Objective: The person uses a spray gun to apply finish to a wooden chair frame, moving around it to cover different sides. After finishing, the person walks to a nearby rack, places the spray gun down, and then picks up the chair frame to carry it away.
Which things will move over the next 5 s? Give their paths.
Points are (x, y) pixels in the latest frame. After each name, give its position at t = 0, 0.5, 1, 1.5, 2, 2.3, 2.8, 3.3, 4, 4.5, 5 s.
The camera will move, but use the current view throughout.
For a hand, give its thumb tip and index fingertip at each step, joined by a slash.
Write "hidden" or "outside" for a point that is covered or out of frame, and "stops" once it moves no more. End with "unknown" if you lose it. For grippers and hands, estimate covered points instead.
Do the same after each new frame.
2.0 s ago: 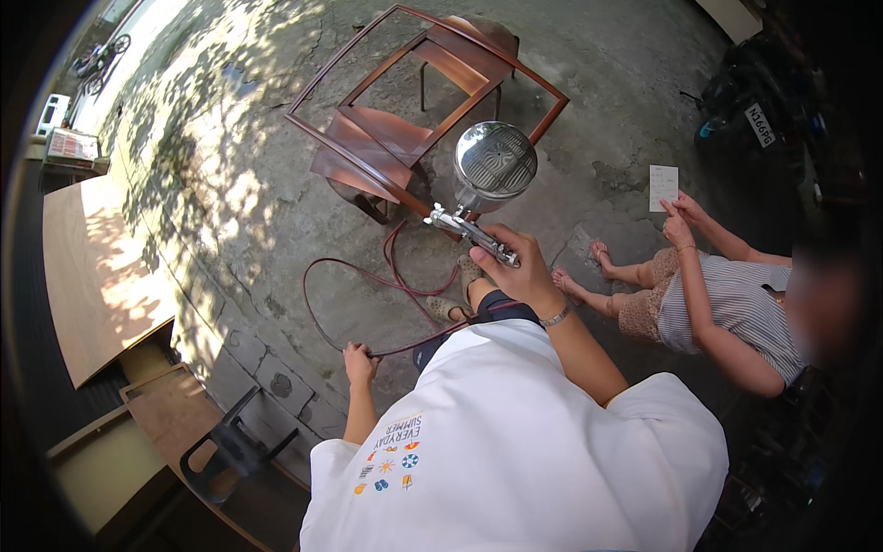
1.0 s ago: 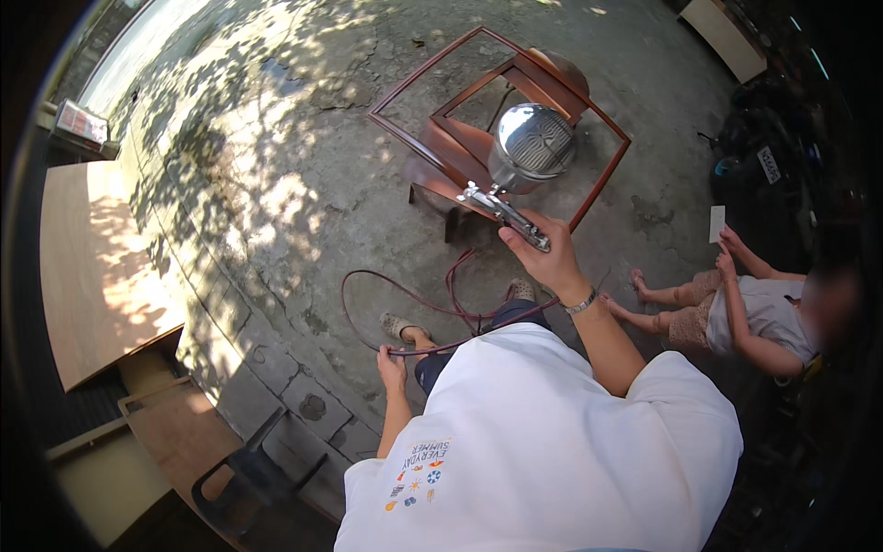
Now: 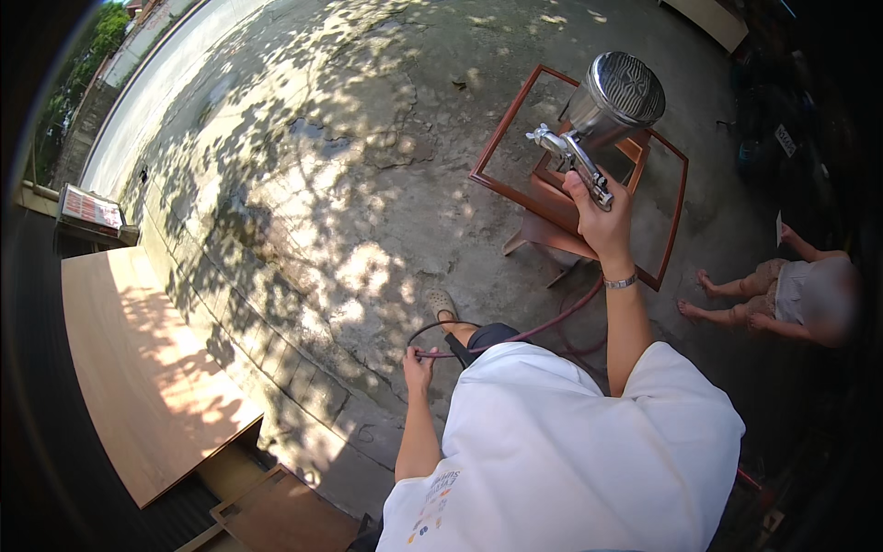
metal spray gun with paint cup: (593, 127) (529, 46) outside (461, 38) (411, 83) (393, 79) (440, 88) (478, 66) (497, 66) (472, 103) (448, 144)
red air hose: (441, 355) (375, 269) (321, 174) (334, 121) (371, 83) (389, 67) (416, 66) (455, 54) (460, 54) (450, 69) (439, 88)
left hand: (435, 349)/(420, 353) (345, 247)/(350, 257) (309, 152)/(313, 164) (337, 107)/(340, 108) (370, 76)/(377, 78) (389, 61)/(397, 62) (418, 61)/(424, 63) (459, 51)/(467, 56) (466, 51)/(473, 56) (452, 64)/(459, 66) (442, 82)/(448, 81)
right hand: (568, 173)/(570, 179) (490, 74)/(495, 89) (405, 13)/(412, 27) (427, 40)/(439, 51) (409, 72)/(410, 83) (399, 72)/(398, 82) (443, 80)/(440, 86) (478, 56)/(474, 58) (493, 52)/(490, 56) (473, 89)/(466, 90) (452, 128)/(448, 130)

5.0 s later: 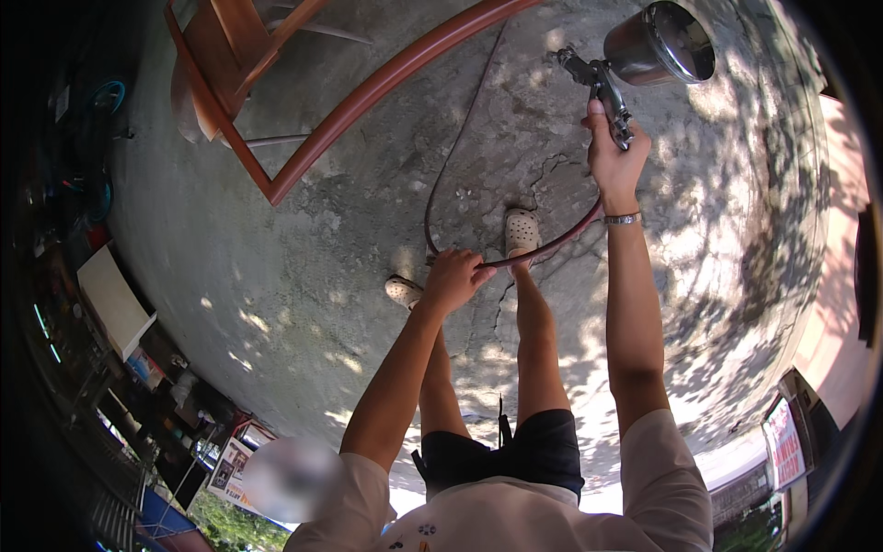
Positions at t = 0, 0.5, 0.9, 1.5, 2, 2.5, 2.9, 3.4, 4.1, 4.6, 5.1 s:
metal spray gun with paint cup: (629, 63) (721, 43) (706, 57) (573, 121) (468, 167) (383, 215) (331, 263) (460, 144) (711, 41) (742, 23) (640, 50)
red air hose: (505, 262) (556, 225) (538, 249) (451, 285) (416, 297) (390, 304) (369, 303) (421, 289) (551, 236) (587, 257) (511, 288)
left hand: (494, 271)/(476, 268) (547, 238)/(531, 237) (520, 260)/(508, 258) (436, 289)/(432, 282) (398, 297)/(396, 287) (366, 290)/(365, 289) (354, 284)/(356, 286) (400, 291)/(398, 282) (534, 249)/(524, 243) (571, 267)/(560, 263) (491, 293)/(487, 284)
right hand: (589, 104)/(591, 117) (683, 49)/(679, 55) (671, 71)/(659, 81) (524, 163)/(524, 166) (431, 223)/(440, 228) (364, 268)/(375, 265) (322, 306)/(332, 291) (428, 197)/(446, 202) (678, 58)/(671, 71) (713, 36)/(705, 59) (602, 96)/(600, 116)

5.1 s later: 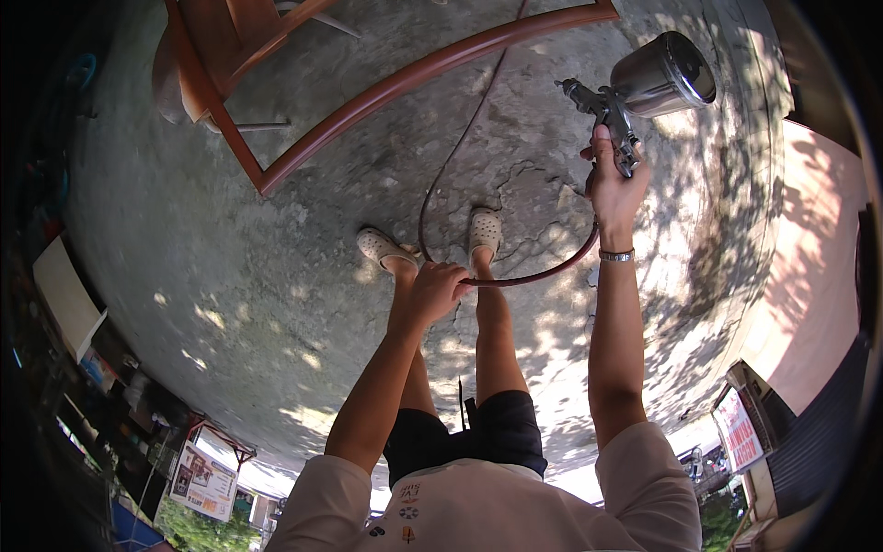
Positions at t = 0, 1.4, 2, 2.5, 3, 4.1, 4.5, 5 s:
metal spray gun with paint cup: (635, 94) (295, 233) (551, 99) (698, 64) (721, 21) (326, 147) (256, 162) (464, 25)
red air hose: (488, 283) (372, 316) (449, 295) (539, 247) (597, 259) (414, 328) (378, 321) (447, 304)
left hand: (470, 288)/(466, 279) (358, 306)/(357, 300) (425, 295)/(424, 285) (518, 254)/(509, 243) (575, 265)/(563, 260) (396, 321)/(393, 311) (361, 316)/(369, 300) (424, 301)/(420, 291)
right hand: (598, 128)/(590, 141) (285, 300)/(299, 292) (506, 152)/(516, 163) (668, 83)/(663, 102) (699, 37)/(698, 72) (312, 223)/(343, 231) (246, 235)/(274, 235) (428, 91)/(456, 112)

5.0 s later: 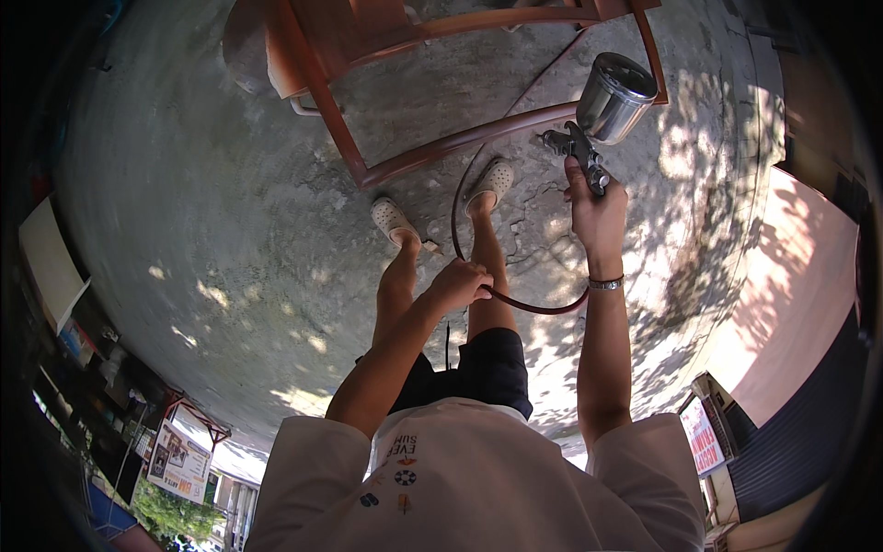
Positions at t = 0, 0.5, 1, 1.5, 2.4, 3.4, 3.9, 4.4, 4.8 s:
metal spray gun with paint cup: (602, 121) (729, 126) (816, 165) hidden hidden hidden hidden hidden hidden
red air hose: (508, 301) (577, 270) (557, 265) (566, 282) (693, 184) outside outside hidden hidden
left hand: (489, 297)/(485, 288) (560, 271)/(554, 262) (532, 265)/(524, 257) (533, 279)/(526, 269) (678, 175)/(661, 159) outside/(688, 15) outside unknown
right hand: (571, 162)/(576, 176) (702, 137)/(694, 154) (801, 163)/(783, 160) (855, 225)/(838, 214) unknown

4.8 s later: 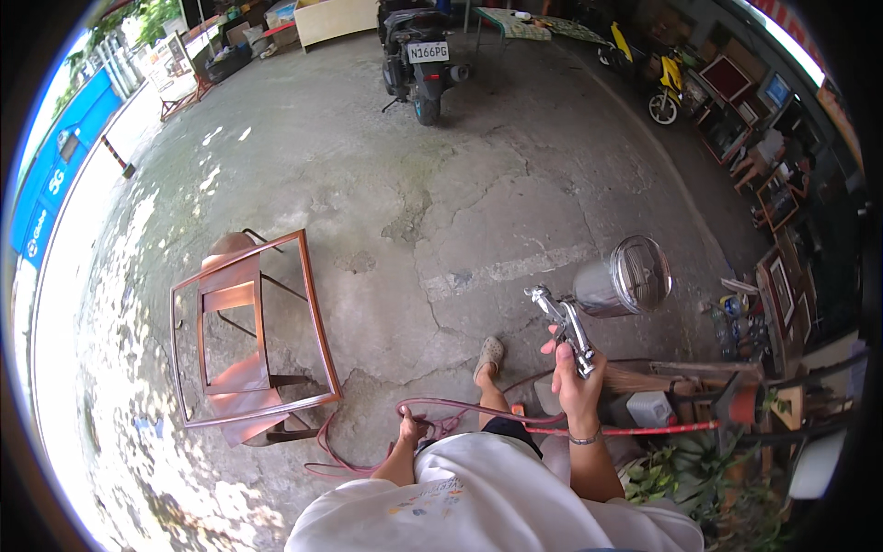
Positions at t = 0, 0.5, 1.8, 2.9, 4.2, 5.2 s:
metal spray gun with paint cup: (600, 294) (561, 80) (249, 27) (180, 266) (265, 396) (266, 318)
red air hose: (430, 400) (454, 288) (368, 172) (319, 155) (311, 199) (308, 166)
left hand: (405, 403)/(429, 414) (434, 292)/(454, 309) (377, 178)/(381, 191) (334, 152)/(339, 146) (328, 185)/(333, 182) (333, 161)/(336, 159)
right hand: (564, 344)/(555, 341) (552, 108)/(545, 120) (258, 37)/(256, 45) (193, 246)/(198, 247) (274, 396)/(275, 392) (266, 297)/(267, 301)

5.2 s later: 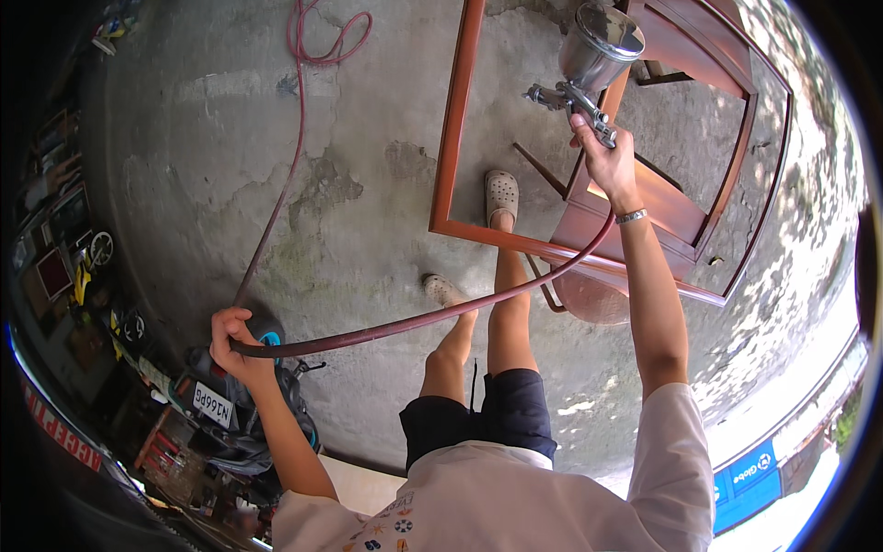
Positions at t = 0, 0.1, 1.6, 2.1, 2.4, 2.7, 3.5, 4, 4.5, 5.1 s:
metal spray gun with paint cup: (589, 76) (583, 95) (572, 65) outside outside outside (587, 90) (541, 231) outside outside
red air hose: (310, 346) (314, 354) (309, 362) (297, 307) (289, 286) (291, 274) (300, 367) (307, 394) (311, 354) (307, 294)
left hand: (227, 316)/(242, 318) (231, 324)/(245, 323) (242, 328)/(255, 324) (220, 280)/(238, 285) (217, 262)/(236, 272) (218, 268)/(235, 277) (226, 332)/(244, 328) (250, 354)/(261, 345) (242, 327)/(256, 325) (242, 283)/(257, 294)
right hand: (570, 119)/(573, 122) (567, 139)/(570, 150) (563, 110)/(574, 123) outside/(577, 5) outside outside (570, 139)/(573, 151) (535, 284)/(541, 267) (575, 40)/(587, 64) outside

